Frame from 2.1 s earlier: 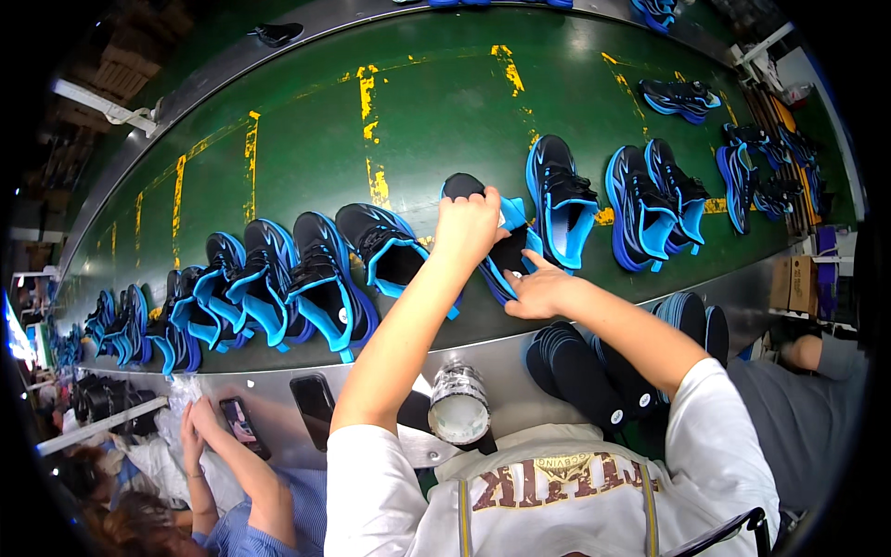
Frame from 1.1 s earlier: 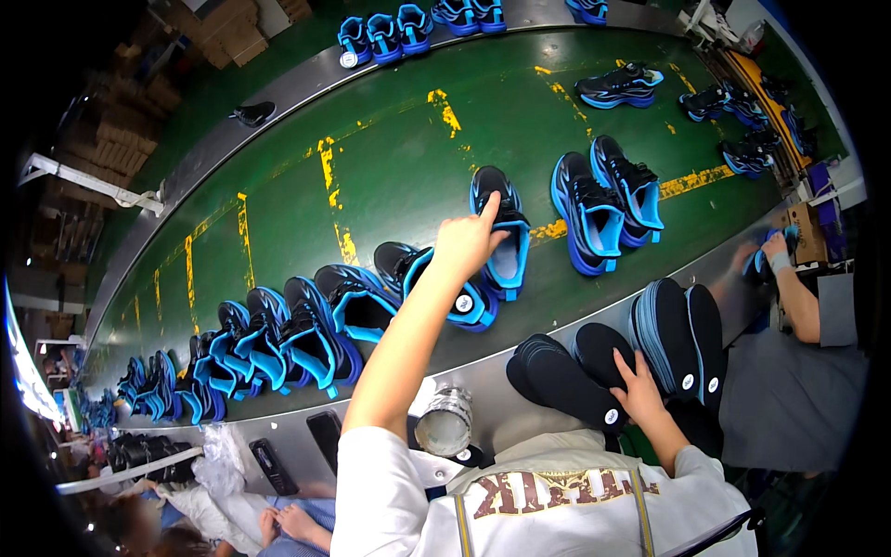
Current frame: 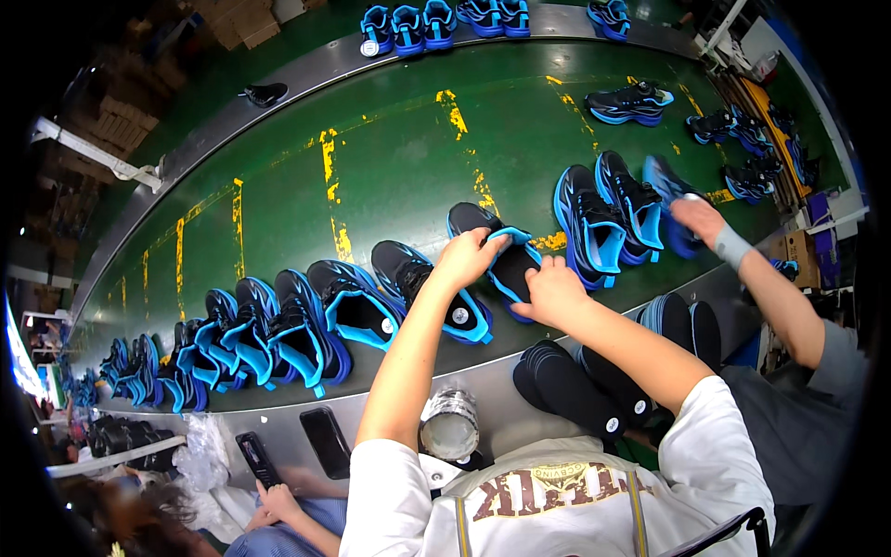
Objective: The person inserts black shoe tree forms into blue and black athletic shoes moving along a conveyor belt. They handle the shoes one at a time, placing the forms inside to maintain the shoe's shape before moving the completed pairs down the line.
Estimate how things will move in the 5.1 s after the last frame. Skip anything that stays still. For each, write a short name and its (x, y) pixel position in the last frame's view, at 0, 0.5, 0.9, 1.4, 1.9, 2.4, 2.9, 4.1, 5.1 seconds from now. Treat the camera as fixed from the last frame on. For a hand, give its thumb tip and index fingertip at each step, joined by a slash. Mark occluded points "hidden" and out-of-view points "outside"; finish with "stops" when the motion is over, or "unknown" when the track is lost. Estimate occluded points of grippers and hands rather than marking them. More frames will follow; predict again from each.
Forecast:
black and blue athletic shoe: (588, 223) (588, 223) (588, 223) (588, 223) (588, 223) (588, 223) (588, 223) (588, 223) (575, 239)
black insole with blue underside: (518, 273) (512, 269) (511, 274) hidden hidden hidden (523, 270) (541, 278) hidden
black insole with blue underside: (574, 391) (574, 391) (574, 391) (574, 391) (574, 391) (574, 391) (574, 391) (602, 367) (582, 252)
left hand: (505, 239)/(489, 243) (506, 241)/(493, 247) (505, 249)/(490, 250) (504, 246)/(491, 250) (521, 253)/(505, 237) (503, 240)/(487, 233) (507, 254)/(499, 245) (564, 230)/(555, 215) (580, 212)/(557, 227)
right hand: (523, 304)/(534, 281) (522, 284)/(523, 281) (516, 283)/(517, 281) (526, 294)/(521, 285) (498, 283)/(489, 273) (509, 286)/(509, 280) (535, 313)/(542, 305) (622, 413)/(631, 386) (587, 271)/(588, 265)

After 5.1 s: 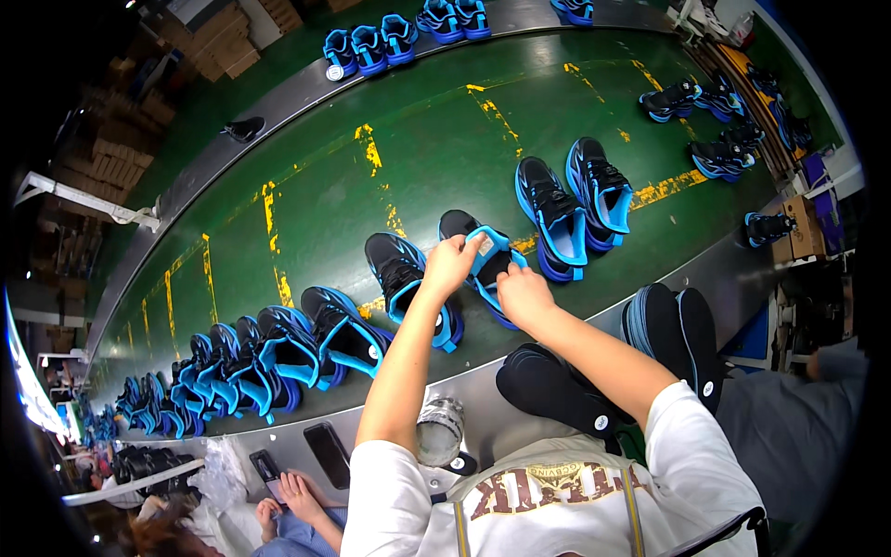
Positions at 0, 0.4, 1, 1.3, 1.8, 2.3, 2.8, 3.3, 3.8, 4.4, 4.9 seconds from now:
black and blue athletic shoe: (483, 265) (483, 266) (486, 268) (487, 268) (482, 270) (483, 283) (472, 276) stops
black and blue athletic shoe: (551, 216) (551, 216) (551, 216) (551, 216) (551, 216) (551, 216) (551, 216) (549, 217) (554, 236) (546, 237) (545, 239)
black insole with blue underside: (494, 276) (495, 281) (496, 278) (498, 279) (497, 287) (503, 299) (477, 290) hidden hidden hidden hidden
black insole with blue underside: (609, 369) (609, 369) (609, 369) (609, 369) (609, 369) (609, 369) (609, 369) (634, 344) (610, 265) (562, 253) (551, 251)
left hand: (482, 236)/(465, 254) (493, 247)/(472, 237) (486, 240)/(478, 244) (487, 242)/(475, 244) (488, 247)/(474, 228) (488, 280)/(468, 267) (429, 226)/(426, 217) (553, 224)/(537, 184) (556, 213)/(538, 210) (544, 207)/(520, 215) (545, 215)/(524, 227)
right hand: (502, 295)/(505, 288) (520, 309)/(523, 294) (508, 297)/(509, 288) (518, 303)/(515, 294) (509, 323)/(526, 318) (537, 350)/(538, 337) (624, 362)/(626, 328) (648, 377)/(659, 345) (612, 263)/(616, 267) (569, 279)/(575, 264) (556, 262)/(555, 261)

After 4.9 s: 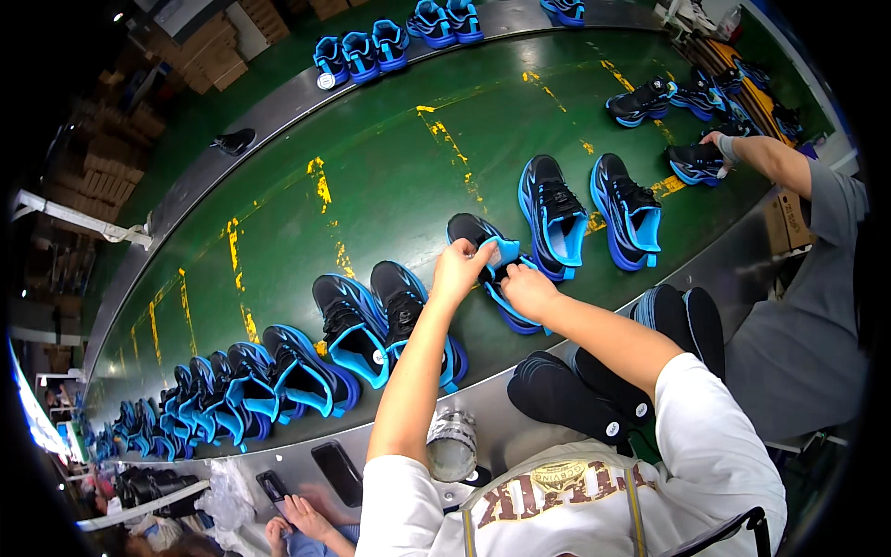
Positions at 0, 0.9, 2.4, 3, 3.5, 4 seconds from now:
black and blue athletic shoe: (551, 216) (551, 216) (551, 216) (551, 216) (549, 216) (560, 240)
black insole with blue underside: (507, 280) hidden (527, 295) (483, 297) hidden hidden
black insole with blue underside: (614, 386) (614, 386) (614, 386) (614, 386) (659, 352) (644, 253)
left hand: (493, 247)/(474, 259) (509, 257)/(496, 254) (495, 282)/(483, 283) (465, 216)/(469, 220) (553, 229)/(547, 194) (562, 214)/(541, 220)
right hand: (511, 293)/(512, 290) (518, 300)/(509, 292) (553, 346)/(549, 330) (587, 378)/(584, 352) (633, 404)/(637, 368) (639, 281)/(641, 279)

